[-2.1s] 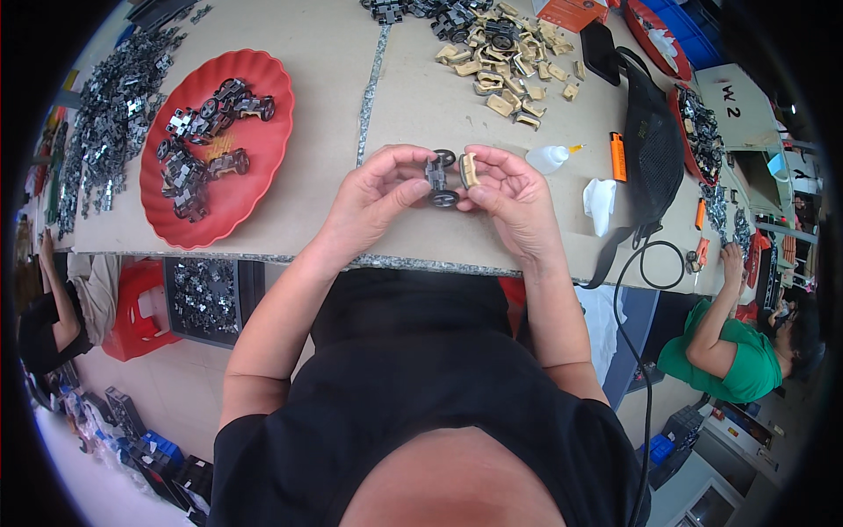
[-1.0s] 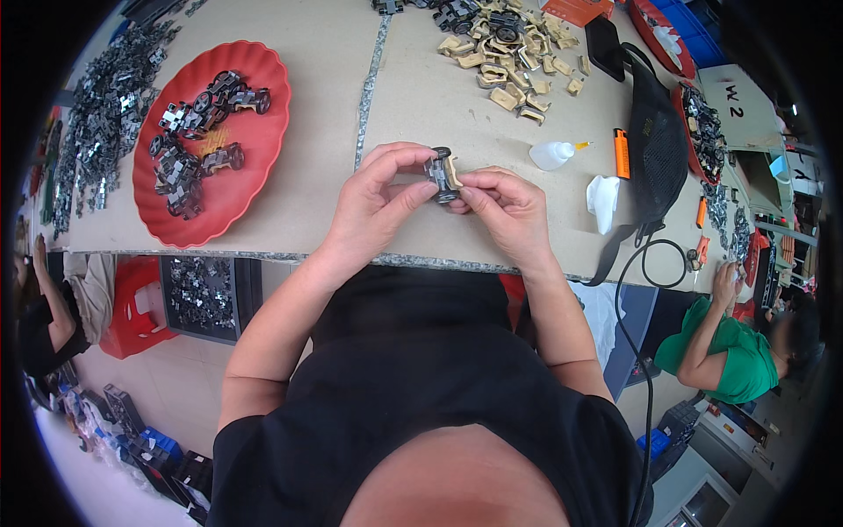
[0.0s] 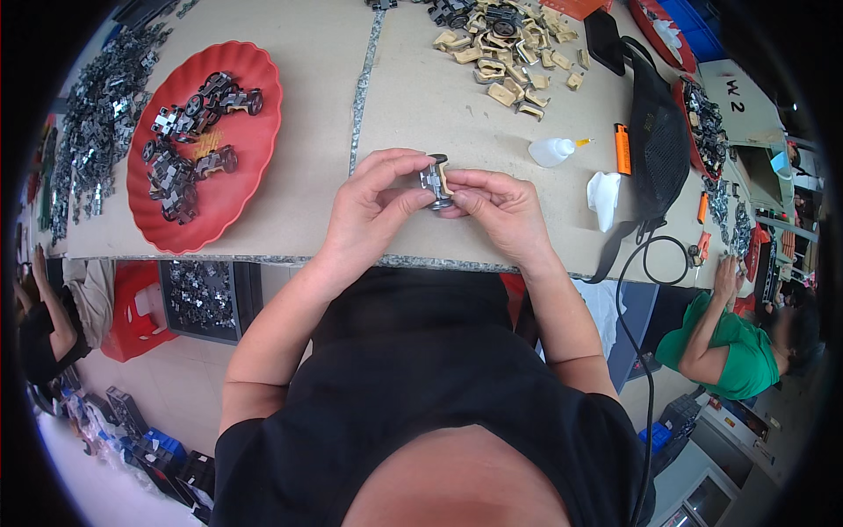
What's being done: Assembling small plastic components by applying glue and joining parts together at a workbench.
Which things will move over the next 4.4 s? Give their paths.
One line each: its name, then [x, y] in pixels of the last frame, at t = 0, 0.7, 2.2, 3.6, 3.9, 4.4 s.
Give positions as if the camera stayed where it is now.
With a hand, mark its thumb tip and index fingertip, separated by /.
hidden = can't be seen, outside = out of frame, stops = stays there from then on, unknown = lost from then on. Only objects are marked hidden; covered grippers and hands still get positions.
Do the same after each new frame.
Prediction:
gray wheeled toy chassis: [433, 182] [431, 178] [427, 214] [434, 199] [429, 195] [420, 189]
tan plastic seat piece: [444, 179] [441, 177] [429, 204] hidden hidden hidden
left hand: [427, 195]/[432, 161] [427, 191]/[429, 157] [413, 224]/[418, 201] [410, 200]/[435, 176] [409, 197]/[438, 175] [416, 212]/[426, 175]
right hand: [456, 193]/[443, 173] [454, 192]/[440, 174] [436, 230]/[441, 204] [453, 197]/[439, 193] [444, 199]/[439, 196] [434, 197]/[432, 196]

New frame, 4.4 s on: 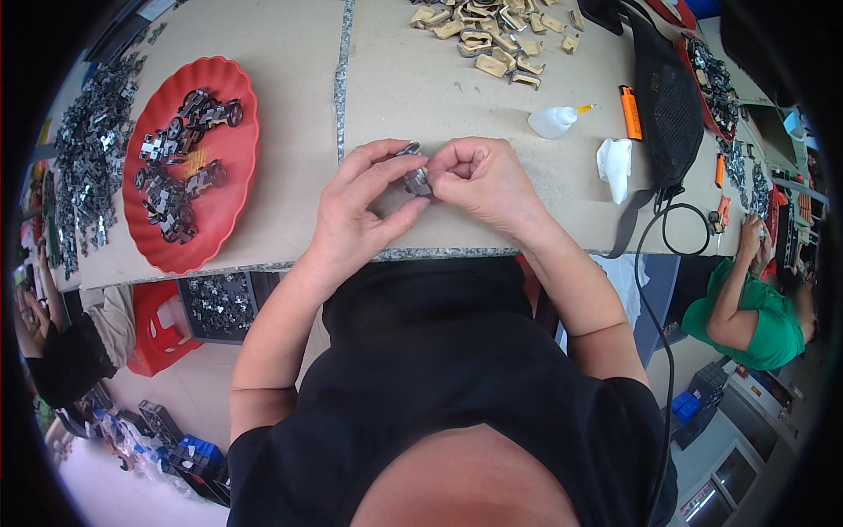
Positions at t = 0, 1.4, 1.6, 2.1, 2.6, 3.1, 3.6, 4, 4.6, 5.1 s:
gray wheeled toy chassis: [416, 177] [409, 182] [409, 175] [407, 191] [412, 190] [413, 189] [413, 191] [414, 156] stops
tan plastic seat piece: hidden [422, 181] [413, 166] [411, 180] [415, 182] [416, 181] [415, 182] [425, 164] stops
left hand: [415, 201]/[419, 161] [400, 196]/[407, 169] [403, 190]/[403, 155] [393, 197]/[400, 174] [401, 199]/[402, 178] [403, 199]/[408, 177] [397, 199]/[402, 177] [399, 204]/[412, 187] [417, 178]/[408, 140] [421, 172]/[407, 140]
right hand: [432, 184]/[431, 182] [432, 199]/[422, 175] [420, 208]/[418, 172] [424, 207]/[423, 180] [423, 204]/[425, 180] [425, 202]/[426, 178] [426, 202]/[422, 171] [423, 175]/[413, 153] [427, 171]/[424, 147] [425, 165]/[423, 141]

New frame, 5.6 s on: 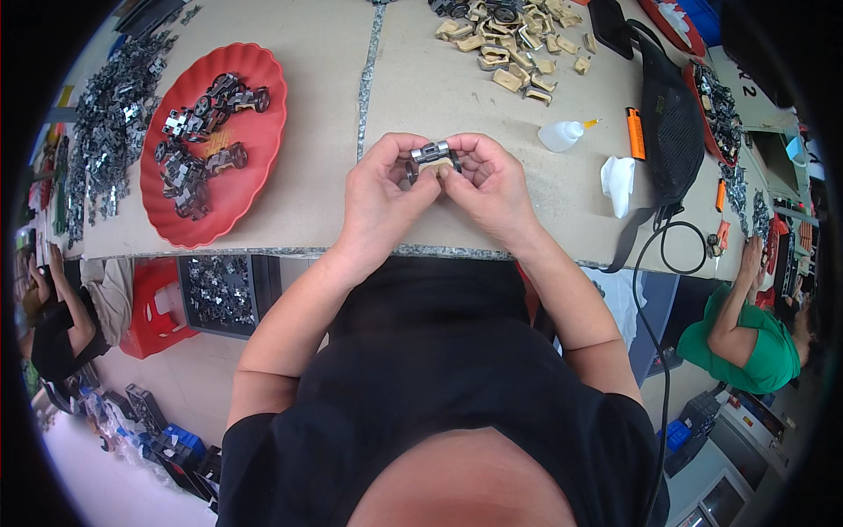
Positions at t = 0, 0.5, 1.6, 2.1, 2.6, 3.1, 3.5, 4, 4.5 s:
gray wheeled toy chassis: [432, 154] [421, 174] [427, 191] [379, 174] hidden hidden hidden hidden hidden
tan plastic seat piece: [436, 166] [419, 160] [428, 182] [384, 159] hidden hidden hidden hidden hidden
white glue bottle with yellow tip: [561, 134] [561, 134] [561, 134] [561, 134] [561, 134] [564, 133] [552, 137] [531, 143] [521, 154]
tan plastic seat piece: [507, 80] [507, 80] [507, 80] [507, 80] [507, 80] [472, 101] [441, 122] [442, 139] [446, 144]
left hand: [434, 169]/[430, 144] [412, 135]/[421, 144] [401, 204]/[413, 178] [354, 188]/[352, 159] [445, 102]/[445, 77] [482, 98]/[478, 88] [423, 114]/[439, 103] [438, 150]/[440, 125] [438, 156]/[441, 128]
right hand: [440, 170]/[440, 147] [429, 188]/[429, 134] [431, 211]/[435, 186] [432, 196]/[432, 163] [588, 146]/[609, 139] [554, 141]/[568, 123] [556, 142]/[551, 121] [537, 144]/[534, 125] [516, 158]/[523, 139]

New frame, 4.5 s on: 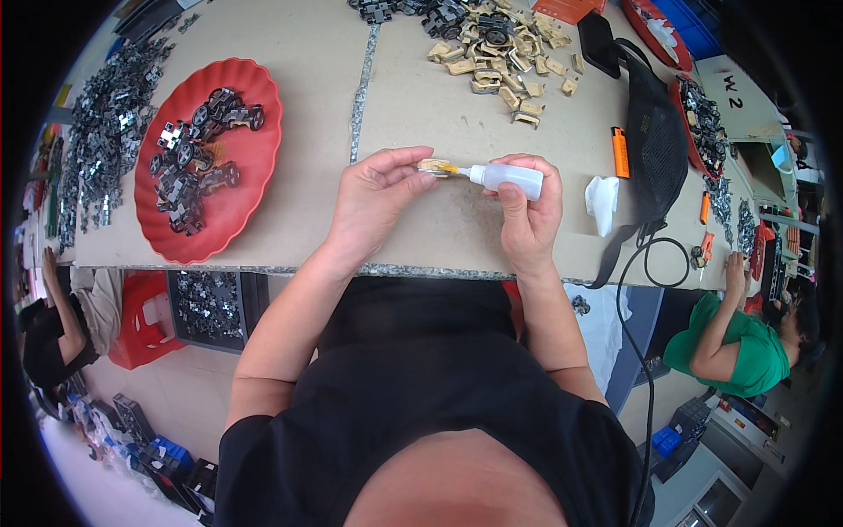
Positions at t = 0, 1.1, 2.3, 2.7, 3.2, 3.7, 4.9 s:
white glue bottle with yellow tip: [508, 179] [508, 183] [564, 159] stops
tan plastic seat piece: [436, 167] [431, 166] [500, 177] [512, 168] [511, 168] [507, 153] [464, 175]
gray wheeled toy chassis: hidden hidden hidden hidden hidden [439, 138] [436, 176]
bunch of gray wheeled toy chassis: [408, 12] [408, 12] [408, 12] [408, 12] [403, 43] [437, 89] [419, 83]
left hand: [428, 179]/[431, 152] [426, 177]/[428, 151] [482, 186]/[495, 158] outside [396, 11]/[382, 11] [428, 68]/[407, 58] [441, 204]/[427, 145]
right hand: [503, 183]/[510, 163] [503, 184]/[515, 167] [531, 182]/[481, 154] [547, 174]/[494, 154] [545, 173]/[493, 148] [535, 158]/[500, 139] [480, 183]/[466, 153]

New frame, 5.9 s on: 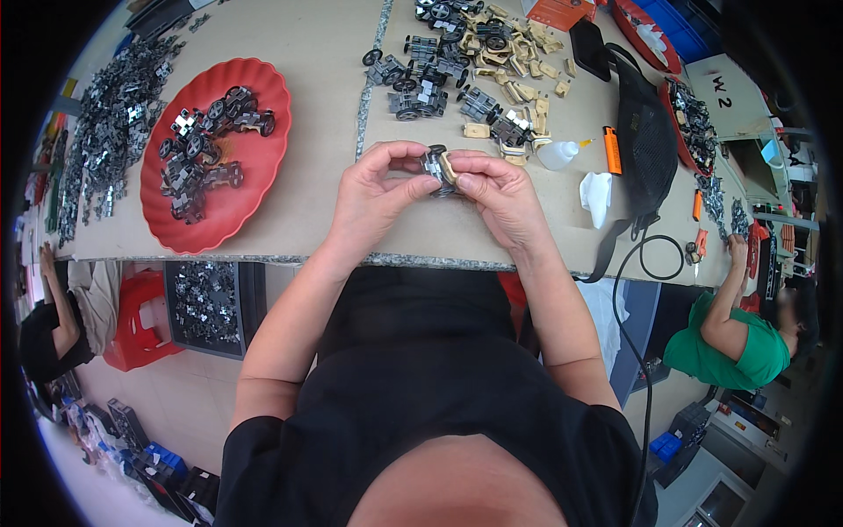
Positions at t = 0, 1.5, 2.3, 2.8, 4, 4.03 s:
tan plastic seat piece: [447, 167] [426, 191] [423, 199] [425, 203] stops
gray wheeled toy chassis: [436, 171] [420, 199] [421, 209] stops
left hand: [434, 183]/[427, 152] [411, 204]/[417, 173] [411, 215]/[416, 193] [409, 222]/[417, 200] stops
right hand: [461, 180]/[453, 161] [435, 224]/[429, 193] [434, 225]/[436, 201] stops

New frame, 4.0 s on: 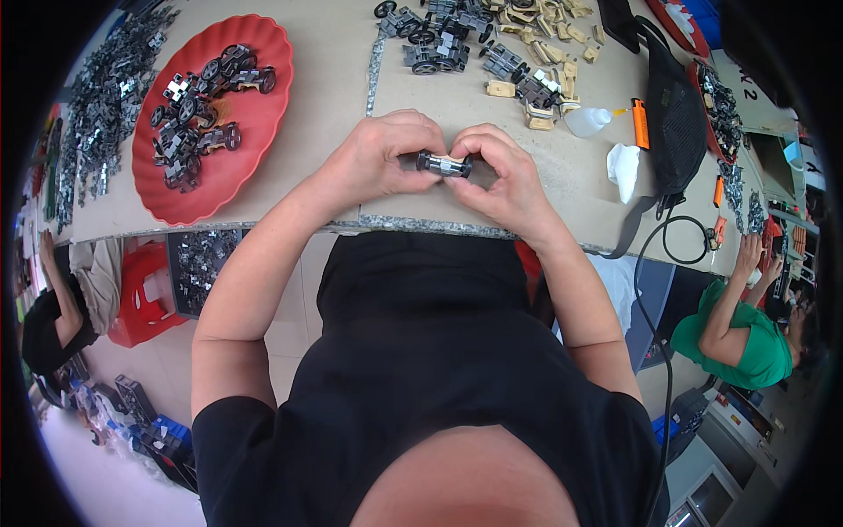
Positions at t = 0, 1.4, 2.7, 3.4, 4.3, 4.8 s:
tan plastic seat piece: [447, 158] [457, 143] [457, 150] [450, 152] [449, 145] [364, 119]
gray wheeled toy chassis: [444, 166] [456, 131] [455, 138] [447, 166] [448, 154] [357, 124]
left hand: [429, 174]/[437, 154] [450, 155]/[447, 117] [443, 156]/[444, 127] [444, 139]/[441, 135] [437, 167]/[439, 140] [257, 91]/[251, 62]
right hand: [454, 179]/[460, 155] [463, 149]/[467, 101] [462, 158]/[472, 105] [454, 175]/[455, 136] [454, 176]/[453, 142] [557, 147]/[562, 130]

